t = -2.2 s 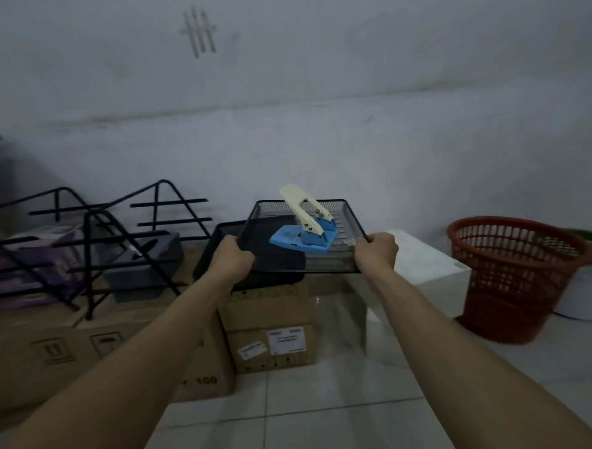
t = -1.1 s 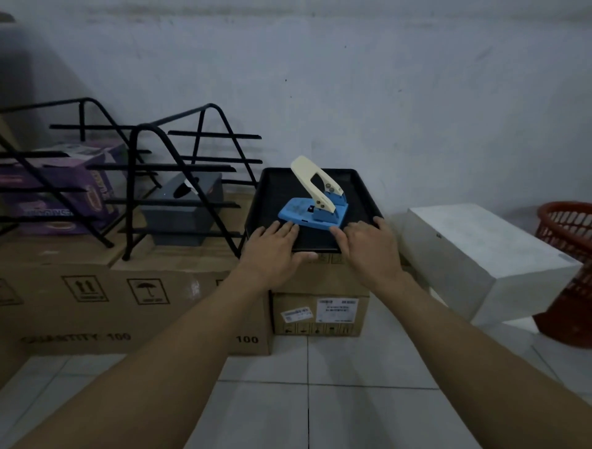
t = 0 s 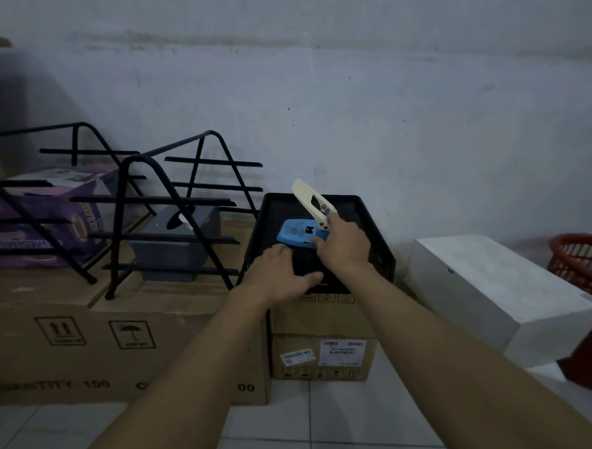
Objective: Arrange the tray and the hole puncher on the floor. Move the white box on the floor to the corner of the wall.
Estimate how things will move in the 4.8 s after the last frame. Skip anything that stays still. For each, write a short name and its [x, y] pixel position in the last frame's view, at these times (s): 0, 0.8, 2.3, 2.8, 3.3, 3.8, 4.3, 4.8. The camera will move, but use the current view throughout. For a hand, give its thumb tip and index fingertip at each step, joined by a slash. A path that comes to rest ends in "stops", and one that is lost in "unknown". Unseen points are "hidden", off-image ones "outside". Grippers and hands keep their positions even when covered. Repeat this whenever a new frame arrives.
blue and cream hole puncher: [307, 225] [308, 207] [314, 213] stops
white box with small sticker: [500, 294] [500, 294] [500, 294] [500, 294] [500, 294] [493, 294] [443, 291] [436, 288]
plain white box: [550, 380] [550, 380] [550, 380] [550, 380] [550, 380] [571, 395] [517, 386] [493, 387]
left hand: [323, 271]/[293, 249] [316, 260]/[294, 239] [317, 261]/[303, 240] [376, 229]/[370, 237] [495, 332]/[469, 323] [532, 378]/[461, 327] [472, 367]/[421, 330] [426, 356]/[407, 335]
right hand: [311, 235]/[327, 221] [317, 213]/[329, 202] [310, 241]/[319, 222] [417, 256]/[427, 269] outside [541, 366]/[550, 341] [496, 357]/[501, 330] [475, 370]/[491, 334]

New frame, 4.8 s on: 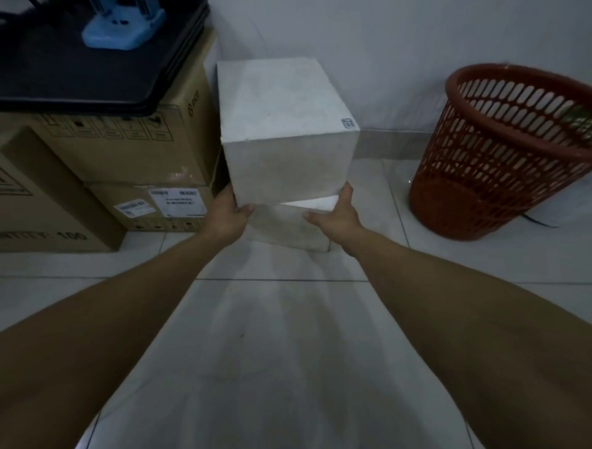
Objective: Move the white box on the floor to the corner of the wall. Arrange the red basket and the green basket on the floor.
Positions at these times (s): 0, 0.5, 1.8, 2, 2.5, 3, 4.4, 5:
white box with small sticker: [285, 130] [276, 129] [269, 120] [268, 119] [256, 111] stops
plain white box: [287, 224] [276, 225] [269, 207] [273, 207] [260, 199] [260, 199] [260, 199] hidden
red plastic basket: [504, 153] [504, 153] [504, 153] [504, 153] [504, 153] [518, 146] [383, 137] [374, 109]
left hand: [253, 201]/[244, 182] [238, 199]/[226, 176] [258, 231]/[244, 192] [267, 221]/[247, 188] [384, 152]/[394, 123] [499, 149]/[523, 134] [429, 126]/[424, 106] [572, 133]/[575, 118]
right hand: [303, 214]/[339, 181] [308, 217]/[332, 191] [305, 184]/[320, 175] [305, 184]/[318, 177] [437, 155]/[458, 116] [566, 176]/[557, 166] [486, 123]/[487, 113] outside

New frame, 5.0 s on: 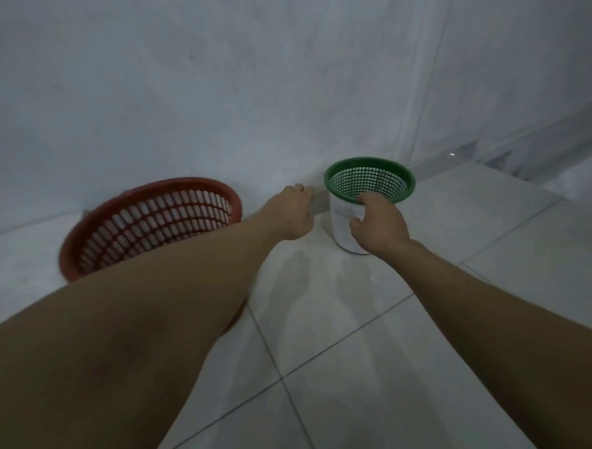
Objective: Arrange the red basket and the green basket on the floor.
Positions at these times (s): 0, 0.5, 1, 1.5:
green basket wrapped in paper: [366, 199] [366, 193] [303, 204] [277, 211]
left hand: [307, 213]/[308, 198] [344, 214]/[356, 194] [290, 230]/[294, 224] [265, 234]/[264, 229]
right hand: [355, 217]/[360, 202] [374, 224]/[371, 195] [317, 230]/[314, 224] [294, 231]/[289, 228]

